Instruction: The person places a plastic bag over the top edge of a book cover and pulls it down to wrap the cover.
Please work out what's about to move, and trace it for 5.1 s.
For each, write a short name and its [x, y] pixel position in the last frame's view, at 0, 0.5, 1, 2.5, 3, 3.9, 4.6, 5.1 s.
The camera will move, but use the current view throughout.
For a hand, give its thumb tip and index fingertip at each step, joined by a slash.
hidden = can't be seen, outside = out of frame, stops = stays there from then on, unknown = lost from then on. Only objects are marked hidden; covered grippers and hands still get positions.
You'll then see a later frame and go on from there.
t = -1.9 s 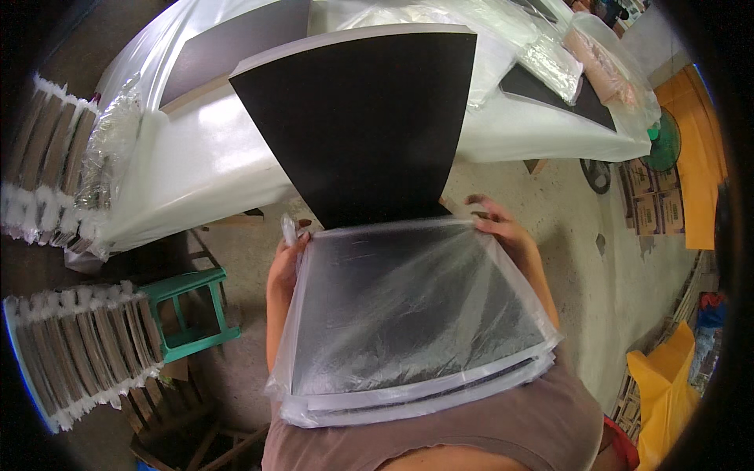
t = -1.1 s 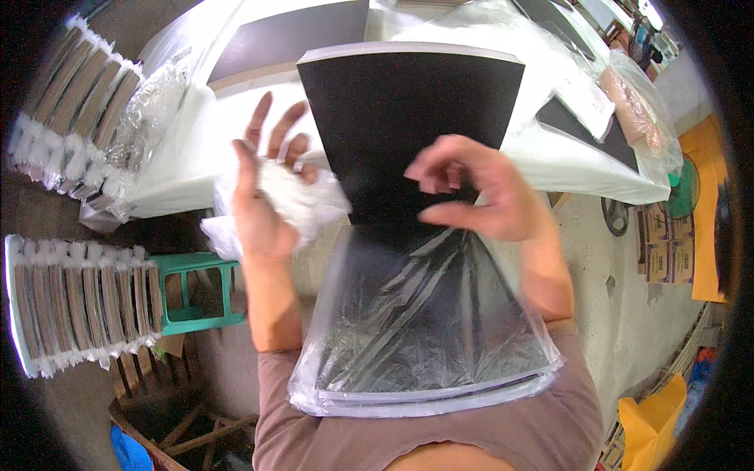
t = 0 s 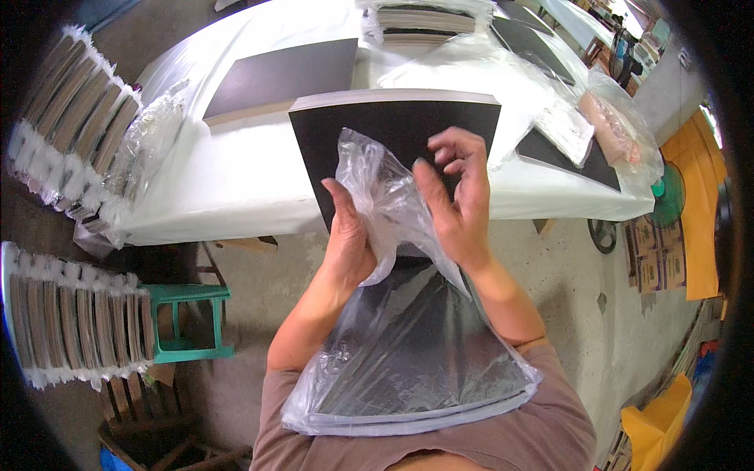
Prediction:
black and white cover board: [398, 147] [398, 147] [398, 147] [398, 147] [398, 147] [398, 147] [398, 147] [429, 172]
clear plastic bag: hidden hidden hidden hidden [402, 196] [301, 274] [399, 206] [413, 150]
clear plastic bag: [383, 206] [383, 216] [377, 229] [386, 225] [364, 228] hidden [347, 266] [334, 221]
left hand: [317, 182]/[388, 167] [328, 185]/[339, 184] [380, 200]/[364, 171] [391, 187]/[378, 192] [374, 193]/[372, 184] [323, 287]/[323, 255] [309, 257]/[314, 198] [288, 170]/[283, 123]
right hand: [410, 175]/[425, 142] [402, 179]/[420, 179] [417, 210]/[443, 168] [412, 176]/[426, 173] [417, 228]/[408, 200] [438, 301]/[407, 279] [515, 199]/[496, 190] [496, 140]/[499, 102]

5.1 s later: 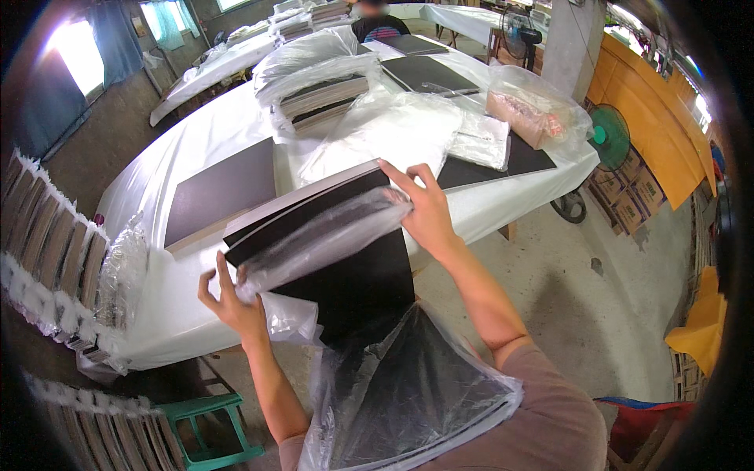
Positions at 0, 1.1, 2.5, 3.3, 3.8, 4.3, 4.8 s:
black and white cover board: [336, 259] [339, 285] [401, 384] stops
clear plastic bag: [324, 241] [332, 276] [404, 389] stops
clear plastic bag: hidden hidden hidden hidden [323, 286] [315, 289] [307, 295]
clear plastic bag: [289, 318] [311, 351] [295, 303] [307, 295] [293, 295] [282, 292] hidden
left hand: [240, 287]/[219, 252] [279, 317]/[278, 300] [268, 289]/[278, 256] [303, 277]/[302, 275] [296, 267]/[298, 259] [284, 270]/[290, 265] [265, 282]/[280, 271]
right hand: [399, 195]/[384, 163] [428, 252]/[420, 242] [283, 285]/[284, 265] [313, 248]/[324, 237] [318, 253]/[320, 240] [323, 246]/[325, 238] [322, 236]/[321, 249]

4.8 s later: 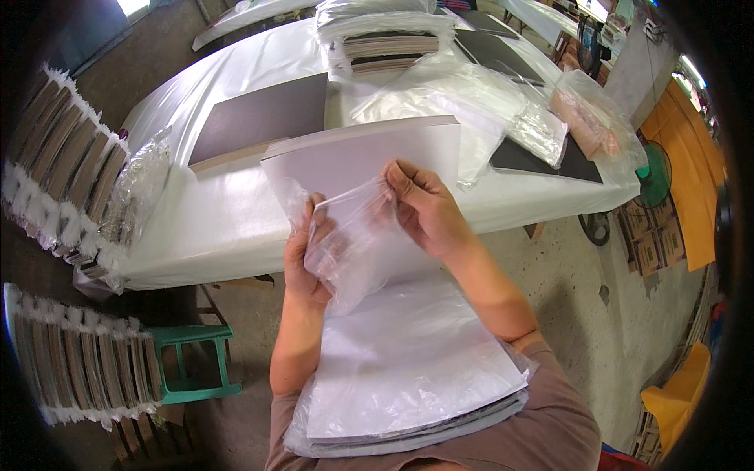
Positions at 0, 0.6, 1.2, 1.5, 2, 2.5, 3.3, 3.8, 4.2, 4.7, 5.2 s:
black and white cover board: [365, 177] [365, 177] [365, 177] [365, 177] [365, 177] [365, 177] [371, 214] [350, 262] [373, 237] [409, 363] [409, 363]
clear plastic bag: [353, 235] [366, 246] [323, 269] [386, 247] [408, 227] [331, 256] [367, 182] [368, 244] [381, 236] [414, 369] [409, 369]
clear plastic bag: hidden hidden hidden hidden hidden hidden [306, 253] [297, 282] [303, 294] [310, 296] [263, 277]
left hand: [308, 211]/[326, 203] [376, 260]/[366, 228] [257, 214]/[277, 201] [290, 216]/[301, 207] [306, 225]/[313, 216] [292, 237]/[297, 227] [267, 215]/[262, 177] [283, 247]/[288, 236] [319, 302]/[323, 292] [307, 285]/[296, 283] [218, 252]/[255, 223]
right hand: [390, 175]/[382, 188] [359, 221]/[351, 215] [452, 307]/[422, 277] [483, 251]/[458, 228] [473, 138]/[438, 135] [424, 246]/[409, 231] [470, 157]/[466, 129] [492, 207]/[478, 179] [471, 273]/[460, 258] [439, 270]/[442, 257] [454, 235]/[452, 217]

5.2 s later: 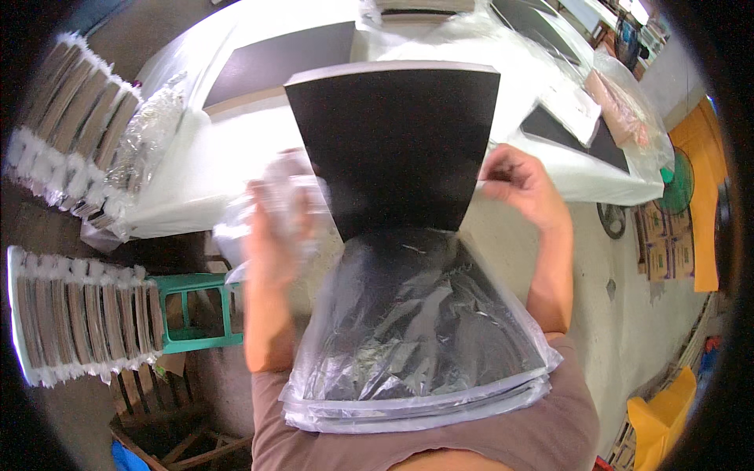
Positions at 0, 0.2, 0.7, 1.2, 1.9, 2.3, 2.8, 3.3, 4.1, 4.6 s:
black and white cover board: [395, 151] [395, 151] [395, 151] [395, 151] [395, 151] [395, 151] [395, 151] [395, 151] [393, 158] [398, 189]
clear plastic bag: [271, 218] [387, 199] [397, 185] [382, 198] [410, 187] [394, 201] [420, 210] [478, 202] [412, 107] [391, 159]
left hand: [223, 188]/[268, 159] [335, 155]/[374, 126] [382, 164]/[392, 164] [384, 160]/[386, 148] [402, 174]/[394, 171] [306, 143]/[335, 144] [353, 242]/[360, 219] [290, 222]/[301, 196] [278, 146]/[283, 90] [289, 177]/[296, 161]
right hand: [483, 192]/[482, 173] [405, 185]/[406, 161] [427, 147]/[436, 117] [398, 160]/[411, 143] [437, 129]/[431, 139] [473, 258]/[447, 249] [492, 270]/[463, 246] [458, 209]/[450, 174] [504, 125]/[500, 72] [526, 154]/[518, 136]

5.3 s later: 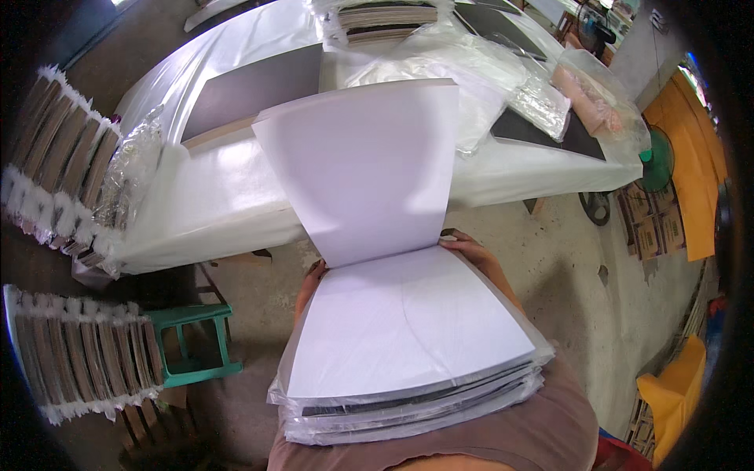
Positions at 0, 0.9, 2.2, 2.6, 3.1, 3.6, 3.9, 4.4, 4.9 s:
bunch of clear plastic bags: [436, 65] [455, 73] [454, 80] [444, 79] [426, 51] [435, 64] outside [443, 10] [162, 171]
left hand: [327, 274]/[327, 269] [288, 227]/[288, 228] [288, 225]/[287, 222] [289, 229]/[287, 224] [287, 223]/[285, 219] [310, 242]/[306, 228] [297, 234]/[291, 219] [318, 186]/[189, 116] [57, 247]/[75, 175]
right hand: [443, 242]/[440, 235] [458, 127]/[457, 123] [462, 139]/[455, 121] [463, 122]/[461, 115] [471, 33]/[472, 29] [473, 36]/[474, 34] outside unknown

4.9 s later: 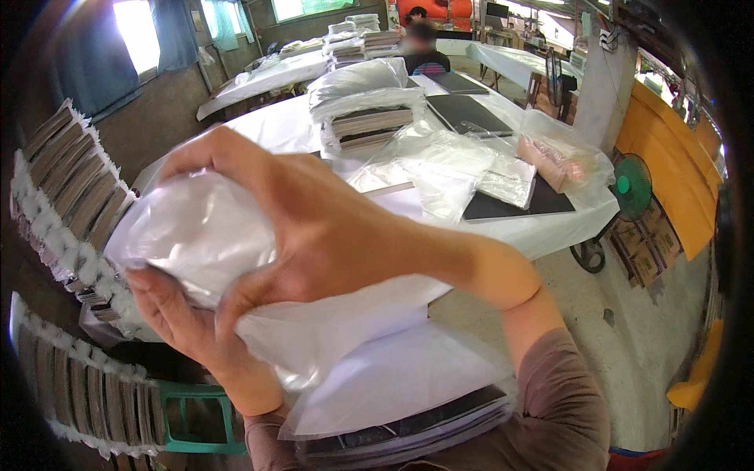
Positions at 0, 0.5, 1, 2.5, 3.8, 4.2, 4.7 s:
bunch of clear plastic bags: [218, 247] [358, 294] [354, 317] [366, 277] [365, 281] stops
left hand: [154, 270]/[155, 233] [321, 249]/[340, 258] [337, 258]/[347, 291] [379, 265]/[377, 252] [378, 264]/[346, 235] [368, 258]/[349, 240] [349, 262]/[335, 244]
right hand: [219, 271]/[198, 187] [331, 261]/[344, 262] [361, 304]/[376, 309] [369, 247]/[382, 218] [395, 222]/[395, 215] [394, 223]/[394, 220] [421, 196]/[419, 190]

